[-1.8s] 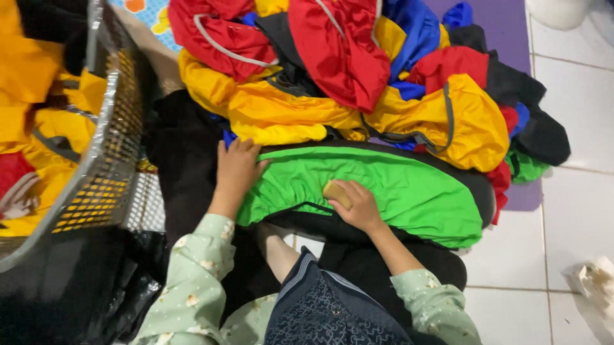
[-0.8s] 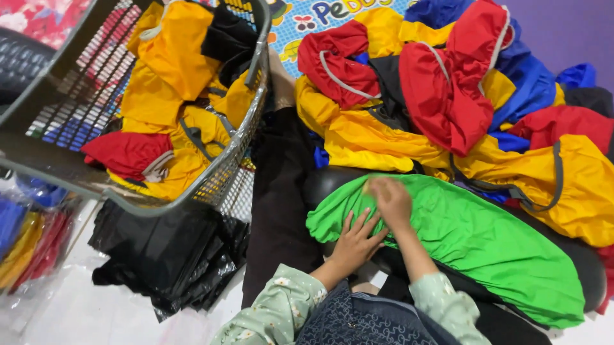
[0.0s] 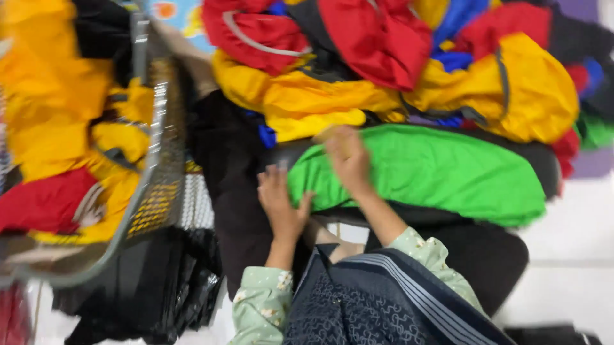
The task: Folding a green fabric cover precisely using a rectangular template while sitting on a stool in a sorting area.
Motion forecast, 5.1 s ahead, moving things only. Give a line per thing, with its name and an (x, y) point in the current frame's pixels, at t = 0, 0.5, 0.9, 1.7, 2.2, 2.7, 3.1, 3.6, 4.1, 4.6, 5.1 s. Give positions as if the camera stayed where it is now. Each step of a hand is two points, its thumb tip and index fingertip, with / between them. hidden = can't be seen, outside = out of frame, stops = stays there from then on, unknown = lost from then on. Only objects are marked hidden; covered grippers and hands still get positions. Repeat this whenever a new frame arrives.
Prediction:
green fabric cover: (417, 174) (420, 171) (427, 177) (449, 176) (436, 172) (436, 165) (427, 173) (419, 171) (427, 170) (405, 161) (396, 160)
small tan rectangular template: (328, 135) (307, 164) (366, 148) (388, 227) (369, 190) (348, 181) (477, 150) (506, 231) (531, 234) (410, 204) (425, 194)
left hand: (311, 193)/(282, 168) (284, 193)/(274, 187) (284, 212)/(272, 196) (402, 192)/(411, 175) (383, 208)/(381, 198) (406, 211)/(400, 195) (408, 217)/(408, 190) (401, 214)/(397, 191) (403, 209)/(431, 196) (420, 216)/(410, 187) (415, 194)/(407, 176)
right hand: (331, 140)/(338, 131) (304, 167)/(306, 157) (355, 155)/(366, 143) (375, 236)/(378, 226) (369, 191)/(370, 181) (350, 180)/(350, 168) (483, 161)/(484, 151) (499, 212)/(511, 218) (530, 213)/(549, 215) (410, 177)/(412, 173) (431, 189)/(432, 168)

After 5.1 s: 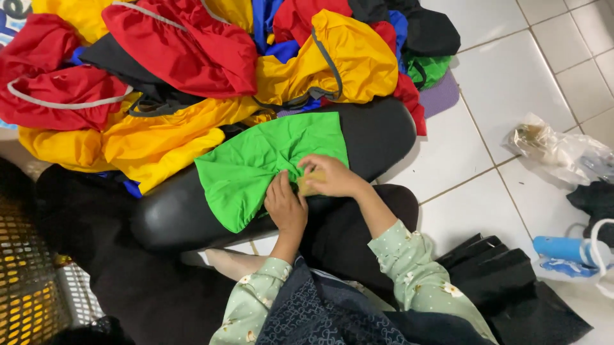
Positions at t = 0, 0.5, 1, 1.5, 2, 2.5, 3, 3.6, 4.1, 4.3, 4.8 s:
green fabric cover: (271, 163) (271, 162) (273, 166) (259, 168) (263, 177) (259, 180) (261, 184) (260, 190) (255, 181) (269, 179) (262, 189)
small tan rectangular template: (310, 183) (298, 160) (349, 181) (299, 203) (301, 211) (297, 217) (317, 160) (340, 151) (311, 164) (257, 199) (277, 159)
left hand: (301, 187)/(288, 173) (300, 187)/(292, 173) (329, 206)/(308, 179) (323, 195)/(306, 185) (285, 228)/(273, 222) (296, 237)/(272, 208) (274, 229)/(266, 211) (241, 225)/(210, 214) (223, 194)/(213, 187) (235, 196)/(234, 194) (237, 195)/(233, 189)
right hand: (313, 176)/(306, 157) (307, 151)/(304, 147) (354, 158)/(357, 155) (298, 189)/(305, 158) (292, 203)/(287, 184) (287, 207)/(284, 201) (321, 158)/(329, 170) (346, 143)/(355, 156) (315, 156)/(324, 173) (264, 188)/(279, 203) (286, 151)/(299, 157)

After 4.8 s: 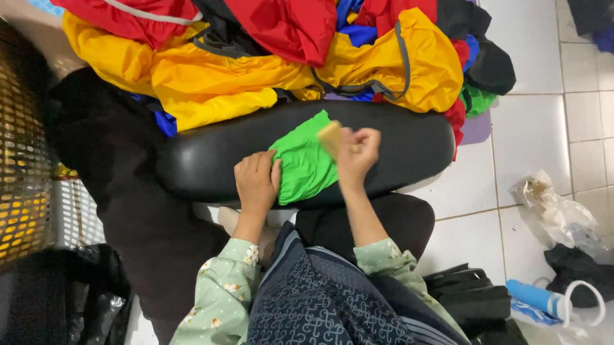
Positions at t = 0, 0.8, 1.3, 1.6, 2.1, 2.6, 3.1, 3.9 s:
green fabric cover: (305, 161) (309, 154) (323, 140) (330, 140) (327, 153) (327, 156) (327, 150) (325, 160)
small tan rectangular template: (332, 137) (323, 161) (373, 138) (393, 133) (347, 131) (313, 135) (316, 166) (361, 136)
left hand: (279, 160)/(275, 152) (286, 169)/(255, 172) (307, 171)/(298, 170) (328, 180)/(338, 174) (328, 195)/(334, 191) (327, 195)/(331, 191) (336, 197)/(339, 193) (316, 156)/(310, 141)
right hand: (345, 132)/(354, 142) (317, 155)/(327, 164) (365, 144)/(385, 127) (390, 128)/(403, 118) (346, 134)/(348, 122) (310, 139)/(313, 130) (316, 165)/(313, 159) (374, 131)/(374, 130)

